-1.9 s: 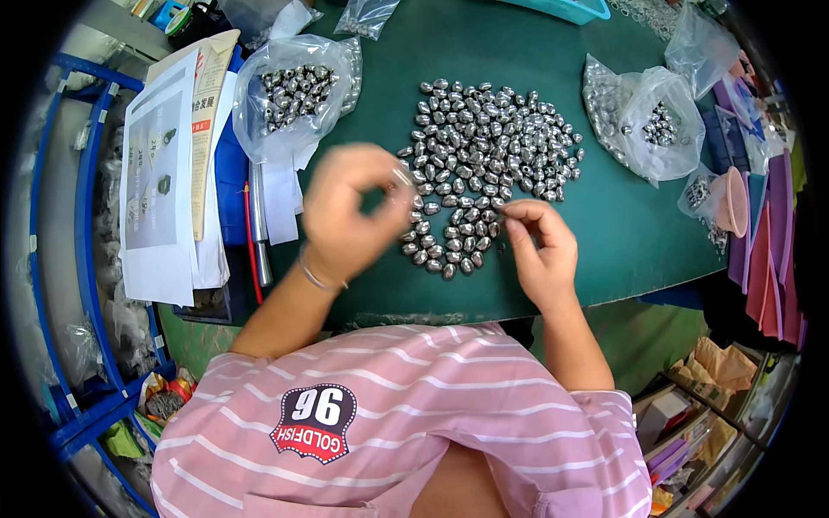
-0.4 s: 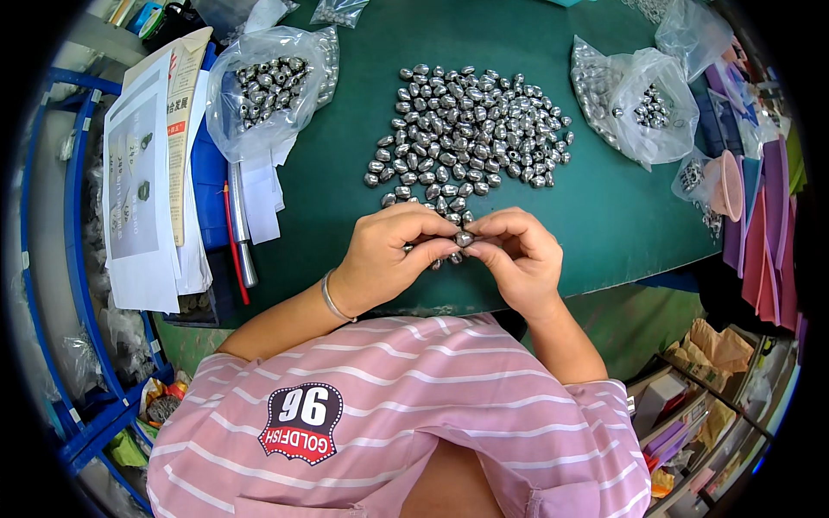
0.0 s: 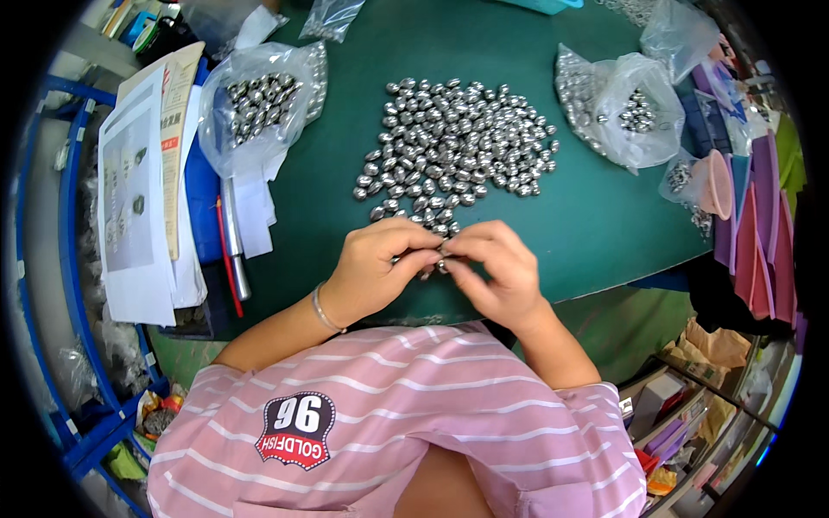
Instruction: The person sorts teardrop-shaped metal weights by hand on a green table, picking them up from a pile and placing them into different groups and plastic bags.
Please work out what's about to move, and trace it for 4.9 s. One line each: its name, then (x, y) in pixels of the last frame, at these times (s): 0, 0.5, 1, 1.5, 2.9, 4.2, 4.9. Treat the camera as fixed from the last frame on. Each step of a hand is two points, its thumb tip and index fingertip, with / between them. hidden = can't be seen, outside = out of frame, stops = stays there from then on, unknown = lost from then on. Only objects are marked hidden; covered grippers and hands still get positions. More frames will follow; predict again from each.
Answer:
silver oval metal weight: (443, 247) (596, 145) hidden hidden hidden hidden hidden
silver oval metal weight: hidden (480, 238) (470, 242) (442, 256) (441, 261) (435, 250) hidden
silver oval metal weight: hidden hidden hidden (468, 246) (451, 248) (459, 225) (638, 115)
left hand: (427, 253)/(434, 242) (401, 282)/(399, 246) (431, 268)/(430, 237) (436, 269)/(437, 249) (434, 270)/(436, 252) (427, 259)/(426, 242) (423, 264)/(423, 249)
right hand: (449, 261)/(453, 245) (600, 157)/(601, 146) (477, 249)/(482, 236) (475, 251)/(472, 236) (457, 261)/(456, 240) (476, 234)/(467, 218) (633, 119)/(643, 111)

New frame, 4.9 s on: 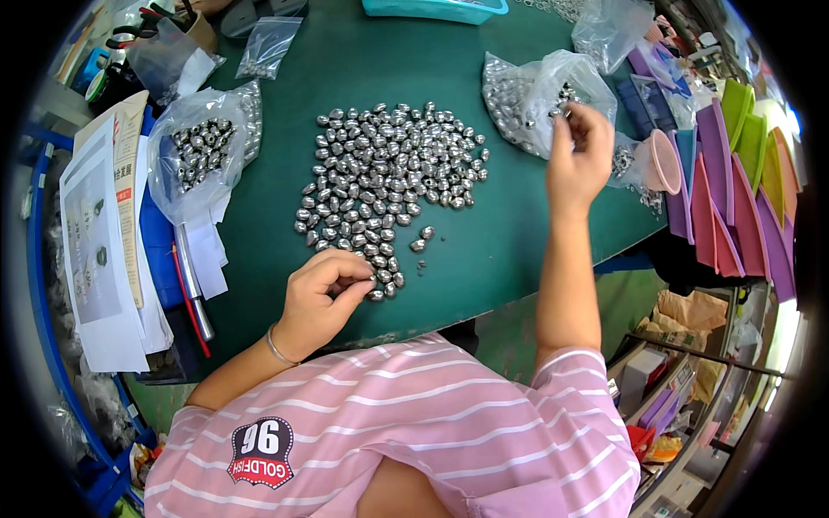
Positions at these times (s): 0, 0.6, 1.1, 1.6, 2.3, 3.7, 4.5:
silver oval metal weight: (426, 233) (426, 237) (400, 276) (393, 280) (352, 269) (347, 275) (347, 275)
silver oval metal weight: (417, 245) (417, 245) (417, 245) (412, 247) (398, 265) (391, 274) hidden
left hand: (368, 287)/(366, 273) (380, 295)/(380, 281) (388, 287)/(392, 267) (390, 289)/(387, 271) (377, 268)/(382, 263) (379, 284)/(380, 264) (379, 282)/(380, 258)
right hand: (560, 118)/(569, 109) (433, 243)/(426, 227) (406, 282)/(416, 264) (415, 253)/(415, 238) (403, 276)/(406, 260) (411, 262)/(410, 248) (404, 268)/(404, 258)

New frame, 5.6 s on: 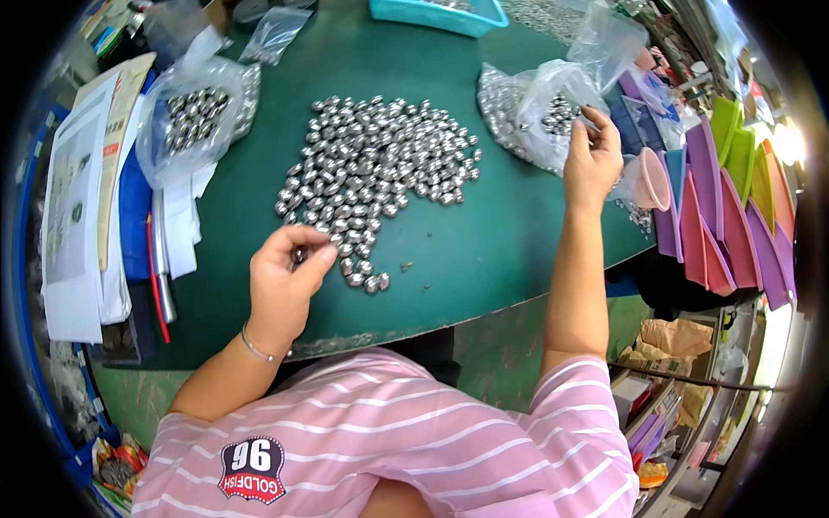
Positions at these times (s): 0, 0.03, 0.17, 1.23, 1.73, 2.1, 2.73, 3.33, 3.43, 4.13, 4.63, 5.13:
silver oval metal weight: (299, 255) (298, 252) (300, 248) (338, 281) (340, 286) (318, 275) hidden hidden hidden hidden hidden hidden
silver oval metal weight: hidden hidden hidden hidden hidden (373, 288) (388, 292) (325, 258) (324, 267) (346, 284) (340, 279) hidden
silver oval metal weight: hidden hidden hidden hidden hidden (369, 266) (369, 266) (369, 266) (367, 265) (366, 283) (363, 280) hidden
silver oval metal weight: hidden hidden hidden hidden hidden hidden hidden (365, 249) (365, 249) (365, 249) (376, 254) (375, 265)
left hand: (333, 253)/(326, 240) (330, 249)/(324, 236) (330, 245)/(325, 230) (369, 285)/(371, 275) (371, 290)/(371, 280) (321, 248)/(335, 249) (369, 294)/(372, 287) (319, 244)/(330, 245) (314, 240)/(322, 248) (371, 298)/(368, 268) (365, 291)/(359, 269) (341, 262)/(351, 265)
right hand: (571, 123)/(576, 113) (564, 129)/(567, 120) (480, 202)/(479, 191) (384, 294)/(406, 257) (385, 293)/(396, 276) (381, 297)/(387, 277) (376, 304)/(391, 285) (390, 272)/(390, 261) (380, 277)/(378, 261) (379, 285)/(383, 272) (382, 264)/(383, 248) (381, 280)/(401, 252)

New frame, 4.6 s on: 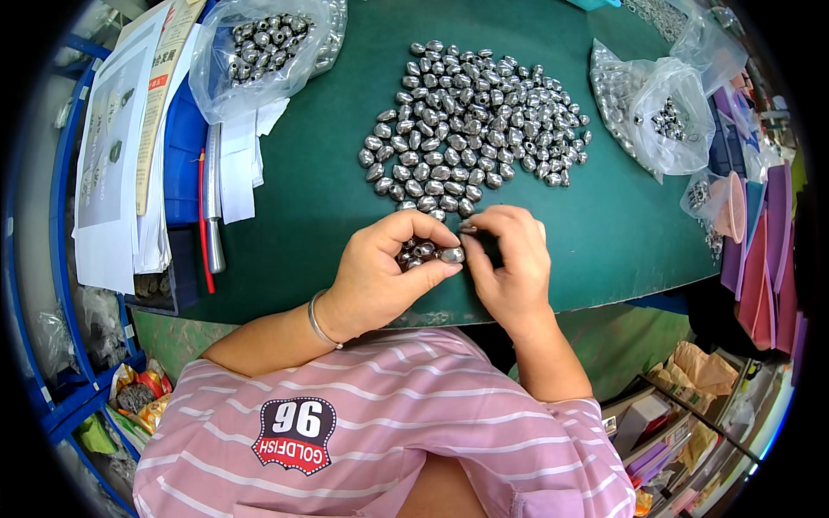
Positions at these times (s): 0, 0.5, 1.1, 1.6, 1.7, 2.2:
silver oval metal weight: (468, 227) (468, 242) (445, 250) hidden hidden hidden
silver oval metal weight: hidden hidden hidden (476, 208) (477, 209) (469, 226)
left hand: (450, 268)/(447, 242) (431, 232)/(441, 237) (430, 227)/(456, 233) (267, 19)/(274, 12) (269, 18)/(264, 8) (445, 231)/(453, 204)
right hand: (469, 238)/(477, 222) (470, 258)/(500, 232) (484, 236)/(503, 221) (475, 219)/(486, 208) (479, 218)/(490, 206) (470, 238)/(501, 212)

